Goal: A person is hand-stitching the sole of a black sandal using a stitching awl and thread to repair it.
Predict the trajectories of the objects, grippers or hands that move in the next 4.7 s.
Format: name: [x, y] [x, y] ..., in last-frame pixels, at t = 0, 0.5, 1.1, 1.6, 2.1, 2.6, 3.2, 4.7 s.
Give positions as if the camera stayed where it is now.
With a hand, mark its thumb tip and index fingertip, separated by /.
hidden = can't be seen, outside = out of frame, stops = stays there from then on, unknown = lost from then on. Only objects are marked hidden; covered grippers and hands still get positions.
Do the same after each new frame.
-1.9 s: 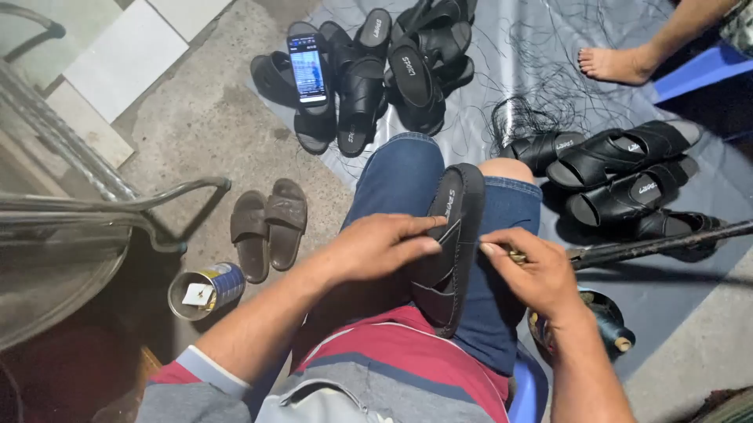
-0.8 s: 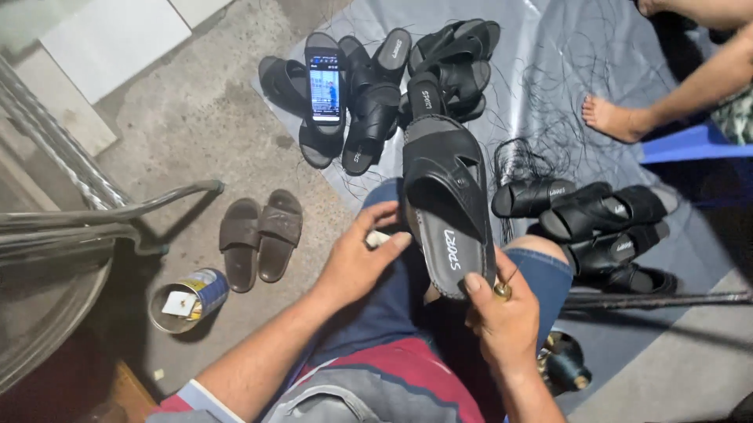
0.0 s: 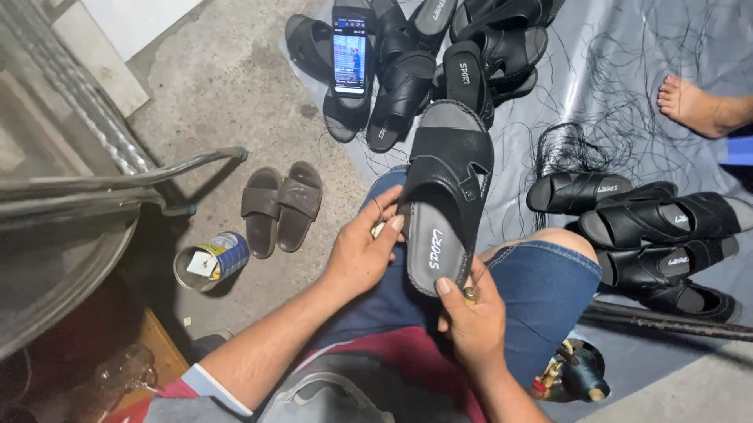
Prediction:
black cross-strap sandal: [447, 197] [466, 249] [477, 249] [494, 241] [563, 348] [448, 335] [461, 330] [465, 317]
brass-handled stitching awl: [471, 293] [490, 336] [496, 338] [527, 333] [681, 397] [525, 377] [584, 410] [490, 324]
left hand: [397, 221]/[400, 187] [422, 253]/[424, 227] [433, 258]/[437, 231] [434, 268]/[443, 250] [409, 370]/[415, 298] [445, 349]/[444, 325] [453, 330]/[463, 319] [454, 325]/[440, 317]
right hand: [442, 281]/[456, 255] [461, 324]/[475, 295] [465, 327]/[479, 297] [500, 318]/[531, 288] [622, 373]/[625, 338] [490, 362]/[503, 324] [541, 397]/[533, 375] [508, 342]/[485, 318]

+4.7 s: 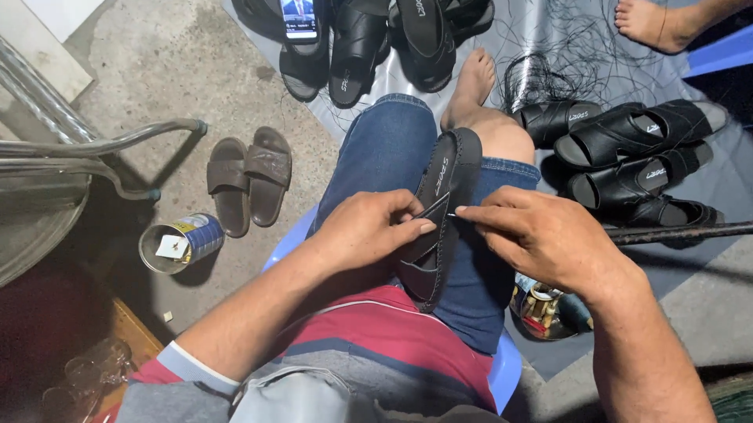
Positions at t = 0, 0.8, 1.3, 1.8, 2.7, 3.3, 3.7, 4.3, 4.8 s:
black cross-strap sandal: [439, 217] [441, 218] [445, 208] [442, 197] [442, 203] [434, 213] [445, 210] [451, 216] [453, 217]
left hand: [428, 225]/[414, 225] [425, 221]/[424, 220] [443, 240]/[443, 225] [447, 249]/[449, 232] [438, 249]/[448, 228] [393, 221]/[404, 212] [408, 209]/[414, 215] [425, 220]/[449, 203] [459, 228]/[474, 199]
right hand: [486, 232]/[459, 213] [488, 229]/[455, 208] [473, 242]/[459, 211] [483, 237]/[462, 216] [474, 230]/[452, 216] [471, 237]/[457, 215] [472, 232]/[460, 214] [472, 237]/[460, 214] [534, 259]/[498, 221]

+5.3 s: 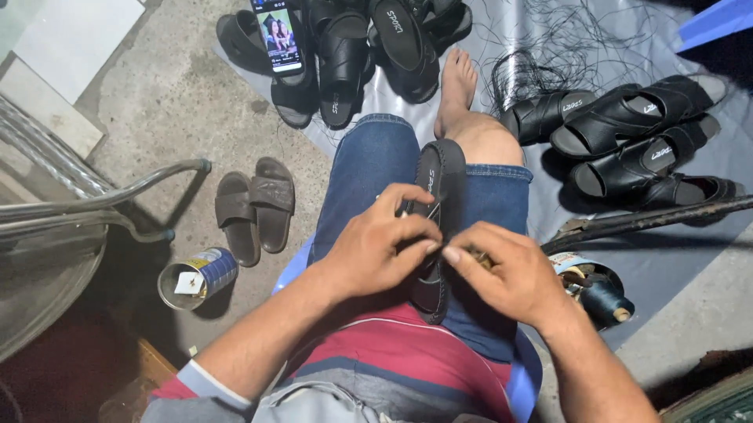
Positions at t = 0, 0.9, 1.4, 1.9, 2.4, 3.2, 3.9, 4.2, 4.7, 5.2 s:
black cross-strap sandal: [438, 229] [428, 233] [423, 234] [422, 235] [421, 234] [426, 233] stops
brass-handled stitching awl: [476, 255] [743, 246] [489, 227] [491, 230] [499, 235] [443, 228] hidden hidden hidden [437, 230]
black stitching thread: [445, 247] [477, 235] [448, 214] [444, 212] [448, 222] hidden hidden hidden hidden hidden
left hand: [433, 248]/[437, 237] [404, 250]/[418, 240] [380, 223]/[393, 234] [407, 233]/[420, 209] [353, 204]/[363, 208] [415, 243]/[408, 238] [422, 243]/[413, 244] [434, 253]/[432, 248] [367, 245]/[370, 244] [406, 224]/[414, 215]
right hand: [447, 253]/[440, 253] [572, 201]/[572, 190] [466, 218]/[463, 213] [465, 216]/[456, 210] [471, 231]/[461, 216] [471, 240]/[438, 224] [464, 253]/[440, 224] [469, 257]/[448, 230] [457, 254]/[442, 232] [451, 252]/[441, 232]

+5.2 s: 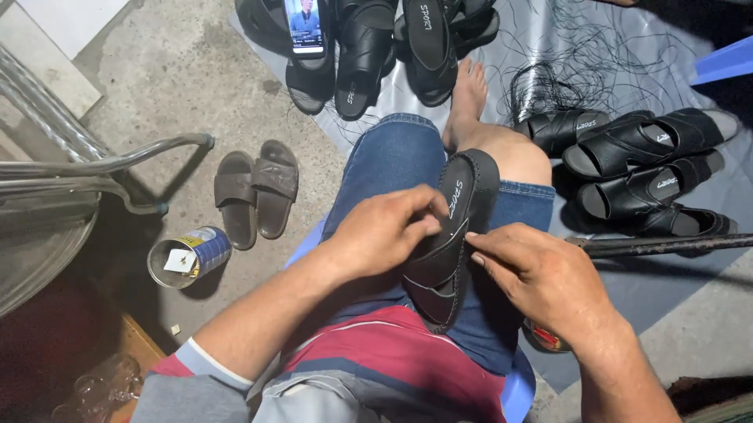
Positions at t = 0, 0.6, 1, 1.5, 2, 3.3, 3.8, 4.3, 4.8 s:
brass-handled stitching awl: [465, 236] [515, 253] [551, 265] [489, 248] hidden [514, 257] [498, 247] [483, 238] [478, 235]
black stitching thread: hidden [503, 233] [500, 243] [468, 243] [499, 241] [469, 228] [515, 243] hidden hidden
left hand: [433, 225]/[442, 217] [457, 244]/[477, 213] [477, 252]/[480, 242] [449, 266]/[456, 256] [434, 266]/[446, 258] [418, 238]/[450, 218] [372, 205]/[380, 183] [448, 248]/[446, 238] [448, 247]/[445, 241]
right hand: [477, 260]/[468, 238] [567, 268]/[528, 224] [512, 275]/[527, 196] [483, 259]/[487, 232] [693, 271]/[694, 249] [481, 237]/[473, 232] [554, 260]/[529, 224] [507, 250]/[476, 231] [507, 249]/[472, 230]

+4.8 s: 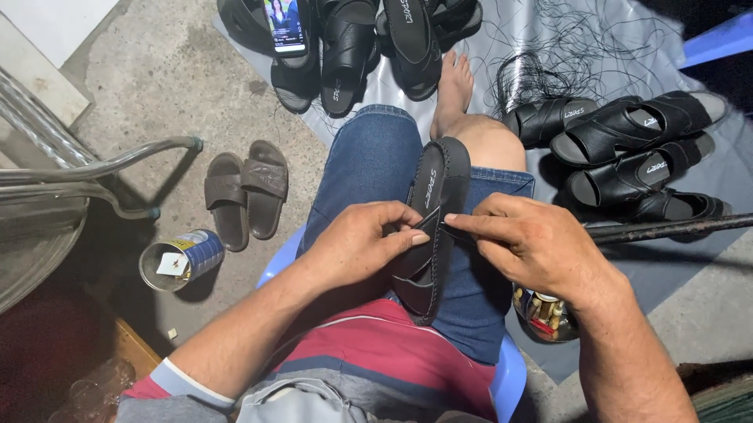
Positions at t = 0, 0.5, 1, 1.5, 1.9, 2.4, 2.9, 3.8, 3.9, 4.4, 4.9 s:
black cross-strap sandal: [431, 229] [437, 230] [431, 215] [430, 215] [422, 234] [412, 230] [421, 236] [430, 238] stops
brass-handled stitching awl: [454, 224] hidden hidden hidden hidden [439, 219] [458, 228] [499, 246] [490, 255] [480, 255] [676, 248]
black stitching thread: hidden hidden hidden hidden hidden hidden hidden [454, 234] [447, 235] [440, 252] [486, 233]
left hand: [424, 237]/[423, 232] [439, 250]/[434, 238] [442, 254]/[429, 257] [441, 252]/[432, 251] [414, 254]/[420, 238] [402, 232]/[419, 229] [408, 236]/[428, 219] [439, 238]/[445, 231] [436, 236]/[441, 228] [420, 259]/[432, 251] [389, 244]/[428, 228]
right hand: [483, 236]/[447, 219] [474, 262]/[452, 224] [479, 241]/[450, 228] [465, 239]/[447, 227] [463, 248]/[449, 228] [462, 243]/[445, 220] [453, 249]/[442, 225] [467, 248]/[466, 212] [456, 250]/[447, 242] [451, 256]/[450, 259] [657, 212]/[672, 182]

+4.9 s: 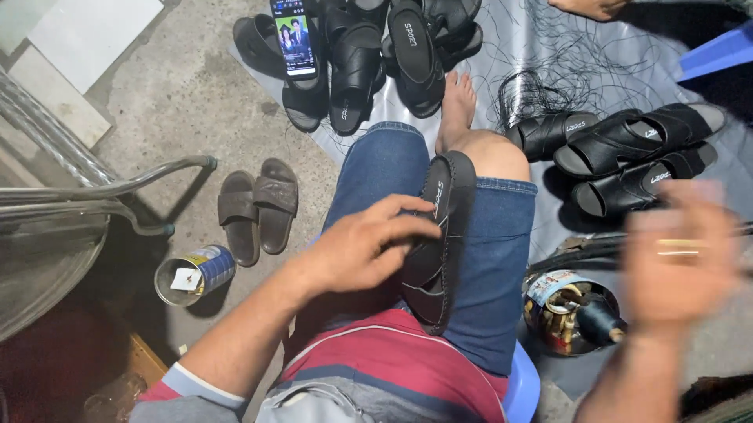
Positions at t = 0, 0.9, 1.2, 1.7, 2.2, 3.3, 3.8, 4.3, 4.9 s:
brass-handled stitching awl: [679, 248] [506, 239] [504, 240] [481, 235] [459, 231] hidden hidden hidden hidden
black stitching thread: [494, 239] [460, 227] [456, 227] [482, 225] hidden hidden hidden hidden [484, 229]
left hand: [401, 249]/[438, 234] [426, 237]/[436, 214] [417, 231]/[436, 217] [319, 174]/[313, 161] [438, 250]/[429, 235] [444, 259]/[444, 242] [408, 252]/[413, 252] [414, 241]/[431, 220] [455, 243]/[466, 210]
right hand: [658, 214]/[671, 185] [474, 222]/[473, 219] [472, 222]/[469, 219] [511, 243]/[495, 209] [487, 245]/[454, 226] [467, 258]/[460, 232] [463, 250]/[454, 232] [463, 252]/[456, 230] [537, 251]/[505, 213]

